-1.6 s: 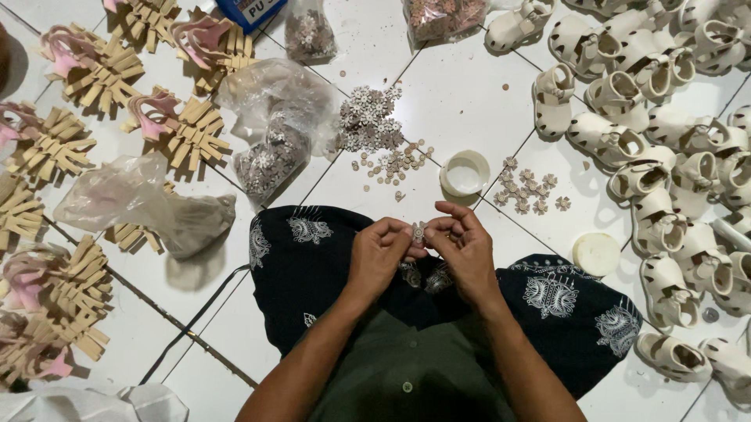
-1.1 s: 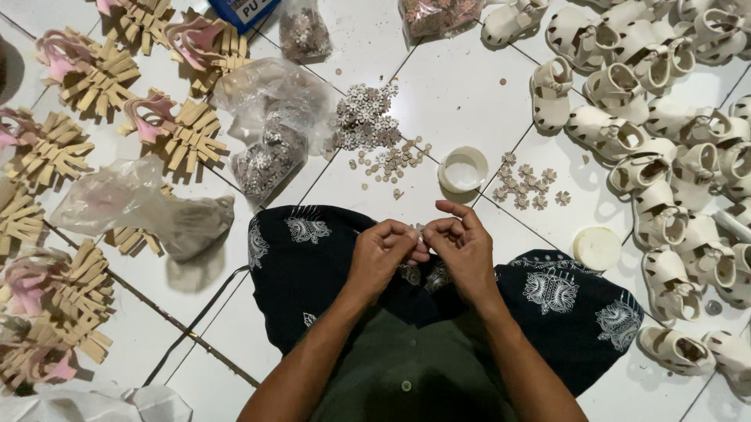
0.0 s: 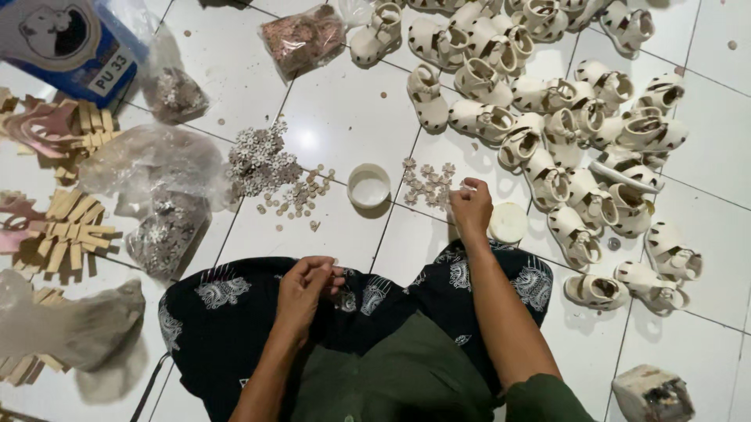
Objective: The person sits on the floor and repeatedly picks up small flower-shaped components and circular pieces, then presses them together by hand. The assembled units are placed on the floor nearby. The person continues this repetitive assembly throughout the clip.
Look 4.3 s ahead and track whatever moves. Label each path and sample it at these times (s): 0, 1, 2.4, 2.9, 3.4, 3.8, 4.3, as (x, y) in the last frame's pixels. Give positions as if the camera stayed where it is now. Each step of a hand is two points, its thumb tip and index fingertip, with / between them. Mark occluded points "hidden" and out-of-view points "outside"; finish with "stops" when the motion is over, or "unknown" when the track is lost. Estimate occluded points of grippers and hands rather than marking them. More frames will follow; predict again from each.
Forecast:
small pinkish flower cutout: hidden hidden hidden (310, 175) (335, 223) (319, 243) (316, 243)
left hand: (327, 267)/(334, 263) (272, 258)/(277, 262) (296, 182)/(291, 184) (304, 174)/(305, 180) (332, 223)/(335, 226) (311, 240)/(316, 240) (308, 240)/(313, 242)
right hand: (454, 189)/(467, 177) (333, 252)/(325, 238) (336, 222)/(336, 202) (355, 223)/(357, 201) (339, 222)/(347, 196) (366, 210)/(375, 188) (363, 210)/(374, 191)

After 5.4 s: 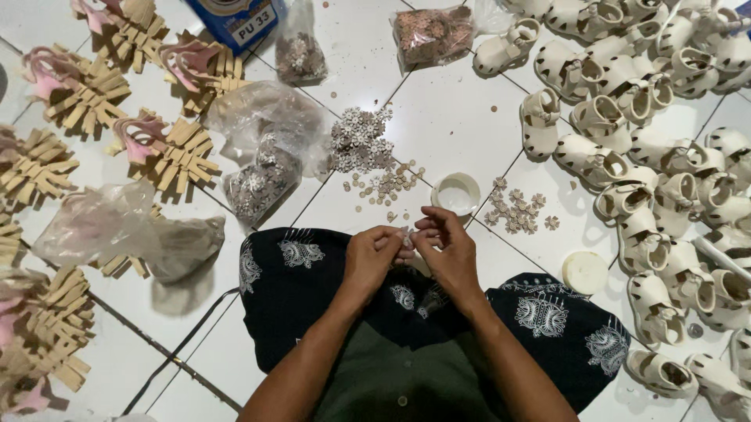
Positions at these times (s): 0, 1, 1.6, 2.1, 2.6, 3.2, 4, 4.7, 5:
small pinkish flower cutout: (408, 237) (408, 236) (408, 237) (409, 237) (405, 242) (376, 239) (401, 247) (407, 252) (409, 256)
left hand: (401, 234)/(407, 235) (400, 233)/(410, 236) (402, 235)/(411, 237) (403, 237)/(411, 239) (395, 239)/(404, 243) (367, 237)/(375, 241) (392, 243)/(398, 246) (399, 246)/(408, 251) (406, 258)/(412, 258)
right hand: (413, 234)/(422, 208) (418, 254)/(416, 238) (417, 257)/(412, 237) (415, 262)/(413, 239) (445, 259)/(465, 237) (405, 219)/(406, 200) (416, 256)/(427, 232) (423, 248)/(433, 223) (422, 251)/(433, 227)

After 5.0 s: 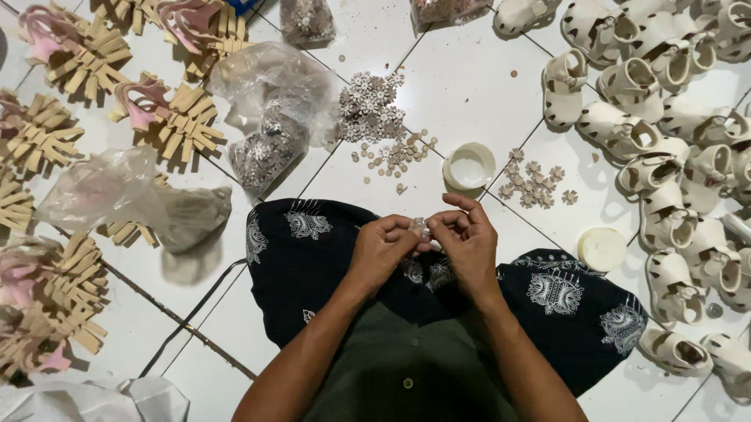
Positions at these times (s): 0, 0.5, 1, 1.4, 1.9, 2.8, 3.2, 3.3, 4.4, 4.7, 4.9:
small pinkish flower cutout: (419, 229) (419, 232) (417, 234) (423, 233) (428, 241) (508, 206) stops
left hand: (415, 230)/(421, 231) (419, 233)/(424, 232) (404, 217)/(425, 232) (408, 221)/(426, 234) (428, 242)/(430, 246) (410, 232)/(411, 229) (373, 197)/(375, 213) (373, 197)/(375, 203) (401, 205)/(403, 201) (386, 214)/(390, 213) (381, 212)/(384, 213)
right hand: (433, 223)/(444, 198) (433, 228)/(444, 202) (427, 229)/(441, 200) (439, 226)/(447, 202) (441, 238)/(448, 212) (539, 216)/(551, 203) (462, 212)/(472, 192) (432, 206)/(438, 184) (420, 200)/(420, 176) (451, 188)/(467, 169) (447, 189)/(463, 172)

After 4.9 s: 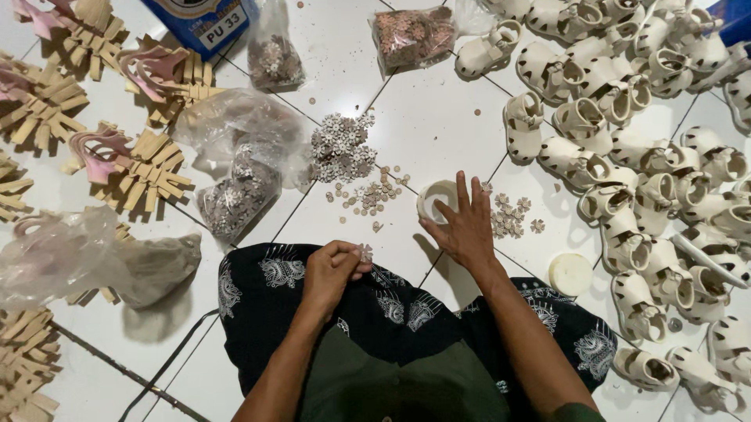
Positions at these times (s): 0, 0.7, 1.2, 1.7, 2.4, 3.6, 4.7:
small pinkish flower cutout: (364, 252) (377, 251) (392, 254) (394, 255) (392, 263) (353, 252) (370, 255)
left hand: (359, 251)/(362, 251) (370, 251)/(378, 248) (384, 255)/(390, 250) (386, 257)/(393, 252) (385, 262)/(388, 256) (345, 254)/(353, 253) (360, 258)/(368, 254)
right hand: (422, 223)/(436, 205) (469, 238)/(454, 241) (410, 283)/(398, 261) (408, 282)/(394, 256) (408, 284)/(400, 266) (374, 221)/(373, 208) (420, 248)/(426, 226)

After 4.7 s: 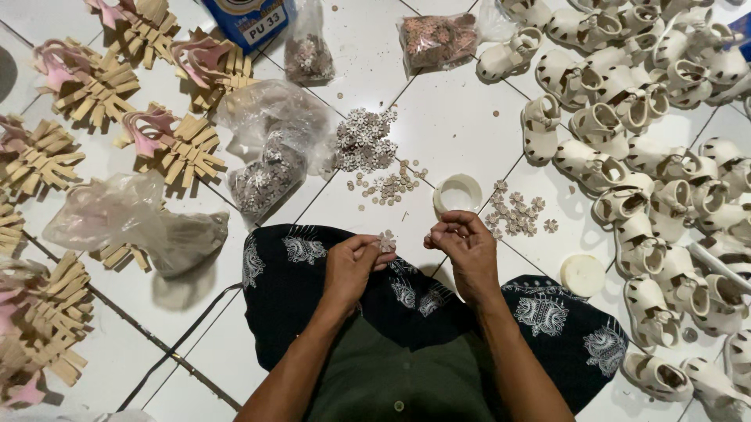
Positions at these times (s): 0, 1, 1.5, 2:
small pinkish flower cutout: (386, 241) (371, 237) (374, 236) (384, 236)
left hand: (377, 243)/(384, 241) (362, 239)/(371, 240) (365, 238)/(373, 237) (375, 238)/(382, 238)
right hand: (435, 234)/(442, 214) (418, 163)/(424, 145) (406, 192)/(403, 177) (417, 217)/(423, 201)

